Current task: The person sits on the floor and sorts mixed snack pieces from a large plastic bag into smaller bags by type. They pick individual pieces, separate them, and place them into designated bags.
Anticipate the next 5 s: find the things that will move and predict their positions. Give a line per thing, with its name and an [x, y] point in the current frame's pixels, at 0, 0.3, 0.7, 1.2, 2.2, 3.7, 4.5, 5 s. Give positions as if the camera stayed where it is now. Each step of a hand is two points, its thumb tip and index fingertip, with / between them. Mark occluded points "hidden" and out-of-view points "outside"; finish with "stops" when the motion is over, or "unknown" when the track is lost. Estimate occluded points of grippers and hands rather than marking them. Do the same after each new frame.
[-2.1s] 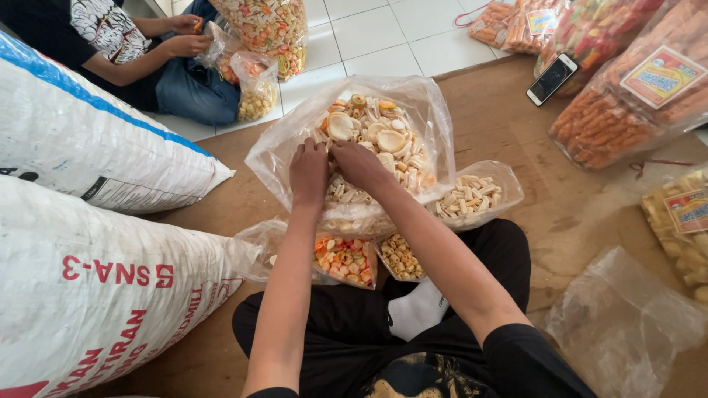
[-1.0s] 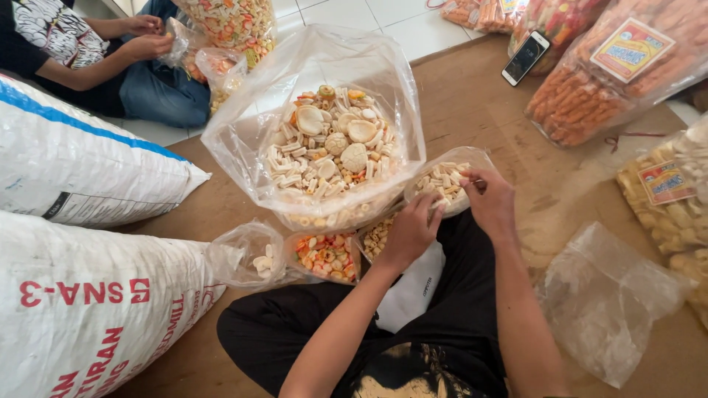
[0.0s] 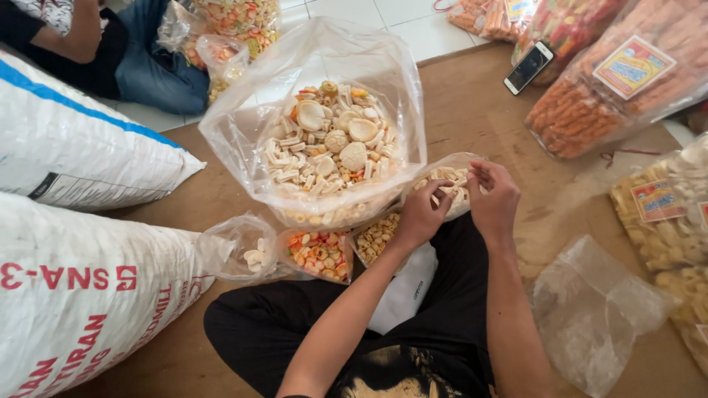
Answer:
cream snack stick: hidden hidden hidden hidden [290, 157] [437, 201] hidden hidden
left hand: [453, 193]/[453, 184] [386, 177]/[393, 168] [296, 170]/[300, 165] [285, 155]/[294, 149] [288, 157]/[293, 150] [434, 208]/[445, 190] [287, 163]/[291, 159] [265, 160]/[277, 142]
right hand: [470, 175]/[473, 162] [415, 146]/[417, 133] [309, 146]/[300, 130] [309, 145]/[303, 145] [302, 152]/[309, 146] [463, 185]/[465, 176] [338, 146]/[333, 135] [302, 168]/[298, 160]

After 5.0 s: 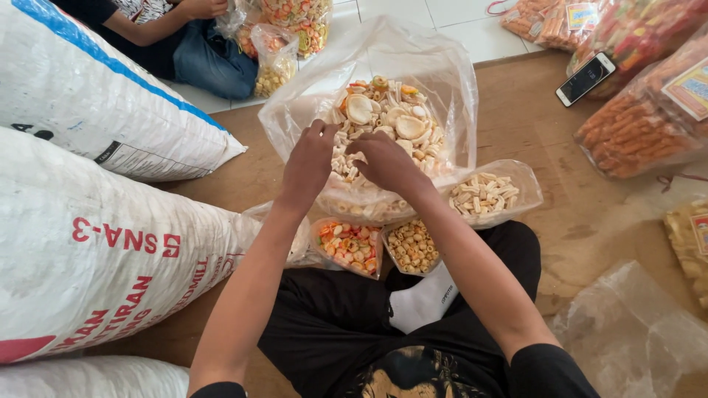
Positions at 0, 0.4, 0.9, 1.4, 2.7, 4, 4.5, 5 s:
cream snack stick: hidden hidden hidden [433, 229] [506, 201] hidden hidden hidden
cream snack stick: hidden hidden hidden [473, 211] [518, 207] hidden hidden hidden
left hand: [320, 152]/[334, 135] [309, 162]/[324, 143] [344, 154]/[349, 145] [429, 240]/[437, 223] [503, 212]/[512, 196] [349, 146]/[352, 150] [346, 164]/[349, 148] [417, 220]/[426, 207]
right hand: [355, 163]/[352, 155] [335, 174]/[334, 168] [364, 172]/[363, 162] [466, 224]/[469, 209] [508, 204]/[512, 193] [366, 144]/[363, 141] [376, 142]/[375, 138] [467, 195]/[462, 186]

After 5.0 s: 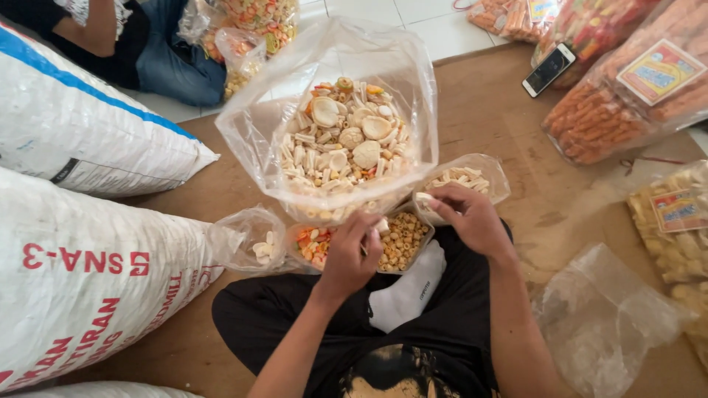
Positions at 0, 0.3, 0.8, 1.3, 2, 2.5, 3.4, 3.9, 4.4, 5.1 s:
cream snack stick: [383, 224] [413, 224] hidden hidden hidden hidden hidden hidden hidden hidden
cream snack stick: [424, 198] [460, 184] [481, 190] hidden hidden hidden hidden hidden hidden hidden
cream snack stick: hidden hidden hidden hidden hidden hidden [449, 229] [464, 188] hidden hidden
cream snack stick: hidden hidden hidden hidden hidden hidden [494, 191] [474, 183] hidden hidden
left hand: [379, 231]/[387, 218] [416, 230]/[420, 221] [454, 201]/[449, 185] [412, 222]/[416, 208] [316, 136]/[314, 133] [323, 145]/[322, 136] [451, 233]/[456, 220] [463, 190]/[464, 182] [464, 211]/[468, 198] [315, 171]/[319, 165]
right hand: [429, 201]/[425, 192] [459, 188]/[462, 180] [471, 188]/[473, 177] [444, 167]/[443, 153] [338, 136]/[338, 137] [334, 142]/[341, 131] [495, 200]/[499, 192] [471, 190]/[477, 182] [486, 186]/[494, 172] [339, 150]/[339, 145]

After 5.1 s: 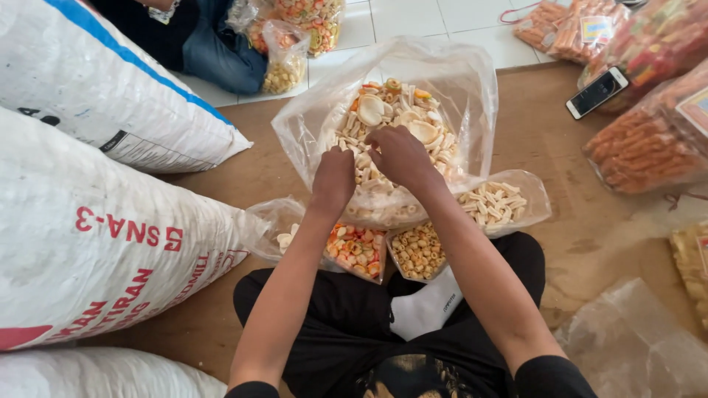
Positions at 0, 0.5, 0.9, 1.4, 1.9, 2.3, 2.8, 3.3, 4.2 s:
cream snack stick: hidden hidden hidden [400, 153] [520, 191] hidden hidden hidden hidden
left hand: [343, 172]/[347, 167] [349, 156]/[350, 155] [345, 154]/[348, 153] [380, 156]/[385, 149] [479, 226]/[495, 215] [504, 215]/[506, 199] [498, 218]/[508, 203] [382, 162]/[393, 154] [357, 154]/[359, 146]
right hand: [371, 155]/[371, 149] [364, 160]/[366, 158] [360, 159]/[368, 162] [398, 163]/[411, 161] [528, 202]/[535, 201] [510, 198]/[517, 199] [521, 202]/[524, 194] [431, 175]/[430, 164] [371, 153]/[373, 149]

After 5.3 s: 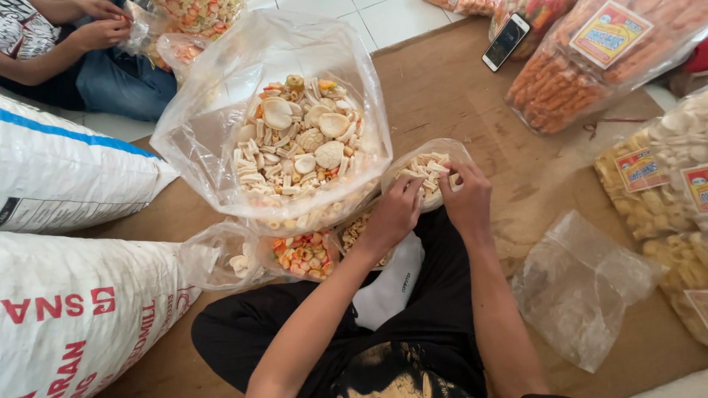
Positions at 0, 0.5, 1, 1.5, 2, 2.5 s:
left hand: [419, 195]/[426, 178] [426, 181]/[426, 166] [392, 191]/[399, 177] [266, 153]/[273, 143] [263, 154]/[263, 156] [264, 158]/[266, 159]
right hand: [443, 174]/[446, 164] [442, 170]/[447, 160] [400, 164]/[402, 154] [287, 144]/[284, 133] [293, 153]/[298, 144] [288, 158]/[291, 150]

